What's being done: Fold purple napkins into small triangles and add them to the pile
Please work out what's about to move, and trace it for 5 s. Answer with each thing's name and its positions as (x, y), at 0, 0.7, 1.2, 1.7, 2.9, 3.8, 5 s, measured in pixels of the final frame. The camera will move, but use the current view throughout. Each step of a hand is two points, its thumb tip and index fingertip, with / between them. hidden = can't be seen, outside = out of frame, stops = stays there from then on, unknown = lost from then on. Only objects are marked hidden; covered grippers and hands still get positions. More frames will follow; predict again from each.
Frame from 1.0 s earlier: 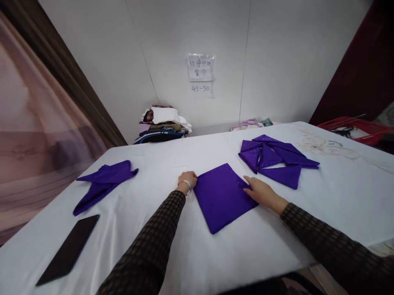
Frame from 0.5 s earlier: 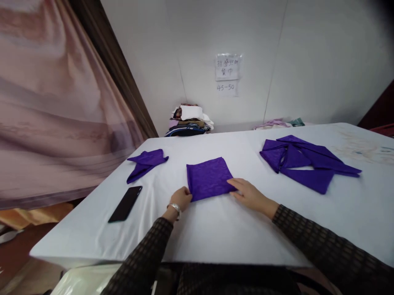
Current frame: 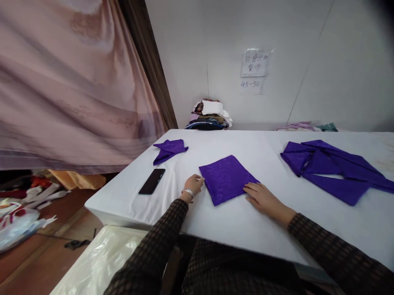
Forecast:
purple napkin: (227, 179) (242, 181) (244, 180) (244, 180) (242, 180) (243, 189) (242, 191)
left hand: (203, 178)/(202, 180) (212, 191)/(213, 187) (210, 184)/(211, 184) (216, 182)/(215, 187) (216, 182)/(213, 185) (217, 208)/(218, 196) unknown
right hand: (248, 197)/(241, 190) (254, 191)/(247, 184) (224, 189)/(223, 188) (223, 187)/(224, 190) (219, 190)/(218, 189) (283, 212)/(268, 208) (249, 171)/(253, 165)

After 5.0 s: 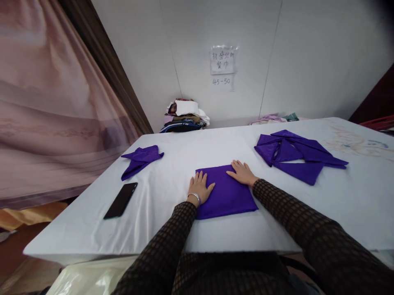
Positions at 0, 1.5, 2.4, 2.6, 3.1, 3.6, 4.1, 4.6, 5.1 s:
purple napkin: (223, 191) (233, 193) (236, 191) (230, 186) (227, 184) (225, 184) (224, 185) (228, 185) (225, 195)
right hand: (228, 170)/(231, 163) (244, 229)/(233, 212) (250, 213)/(246, 215) (248, 194)/(246, 197) (233, 171)/(230, 168) (232, 171)/(231, 167) (233, 170)/(232, 169) (243, 199)/(233, 187) (247, 222)/(233, 218)

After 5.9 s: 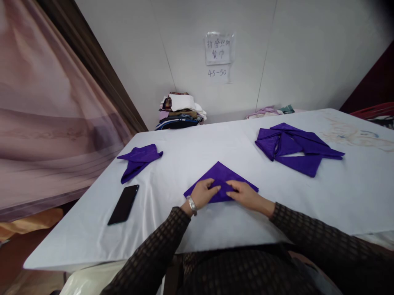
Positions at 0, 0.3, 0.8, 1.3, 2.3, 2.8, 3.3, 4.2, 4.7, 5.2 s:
left hand: (219, 187)/(218, 188) (206, 179)/(201, 173) (199, 182)/(199, 176) (199, 181)/(198, 175) (224, 191)/(218, 177) (225, 191)/(219, 177) (224, 192)/(218, 178) (215, 196)/(212, 181) stops
right hand: (227, 194)/(221, 187) (225, 172)/(221, 169) (226, 170)/(222, 162) (224, 170)/(221, 164) (227, 196)/(223, 179) (231, 201)/(225, 182) (240, 197)/(233, 182) (240, 197)/(233, 183) (219, 196)/(213, 182) (240, 189)/(236, 173)

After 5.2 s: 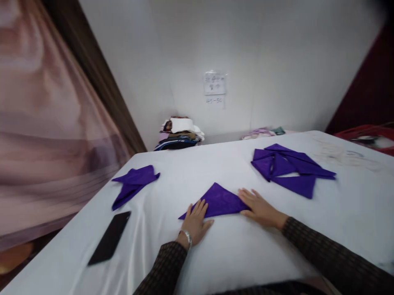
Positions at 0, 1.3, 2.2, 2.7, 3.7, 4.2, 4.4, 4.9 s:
left hand: (213, 221)/(209, 205) (208, 211)/(208, 199) (226, 220)/(222, 202) (211, 218)/(207, 204) (178, 213)/(184, 209) (215, 208)/(210, 194) (216, 208)/(207, 195) (220, 204)/(213, 191)
right hand: (241, 214)/(236, 196) (248, 209)/(236, 203) (210, 210)/(206, 195) (210, 205)/(207, 193) (210, 206)/(207, 193) (210, 205)/(207, 192) (210, 204)/(209, 189) (212, 200)/(213, 187)

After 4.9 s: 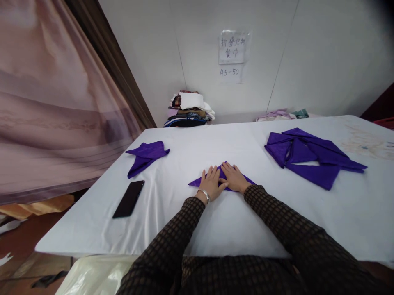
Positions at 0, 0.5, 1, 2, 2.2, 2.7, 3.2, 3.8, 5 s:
left hand: (227, 184)/(220, 171) (233, 186)/(224, 172) (233, 186)/(224, 172) (233, 185)/(224, 172) (233, 184)/(223, 172) (232, 184)/(223, 172) (231, 185)/(223, 172) (233, 185)/(224, 172) (216, 182)/(209, 172)
right hand: (219, 179)/(220, 167) (229, 179)/(228, 168) (250, 202)/(245, 184) (261, 190)/(262, 194) (261, 188)/(262, 194) (261, 189)/(264, 194) (237, 205)/(233, 185) (252, 200)/(248, 183) (220, 187)/(221, 174)

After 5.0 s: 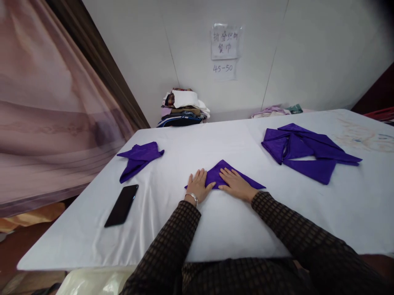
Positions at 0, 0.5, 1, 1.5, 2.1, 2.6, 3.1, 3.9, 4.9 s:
left hand: (213, 182)/(206, 172) (188, 177)/(182, 171) (211, 186)/(205, 175) (211, 181)/(208, 170) (221, 184)/(215, 172) (221, 184)/(215, 172) (205, 185)/(198, 175) (201, 192)/(193, 181) (204, 187)/(195, 176)

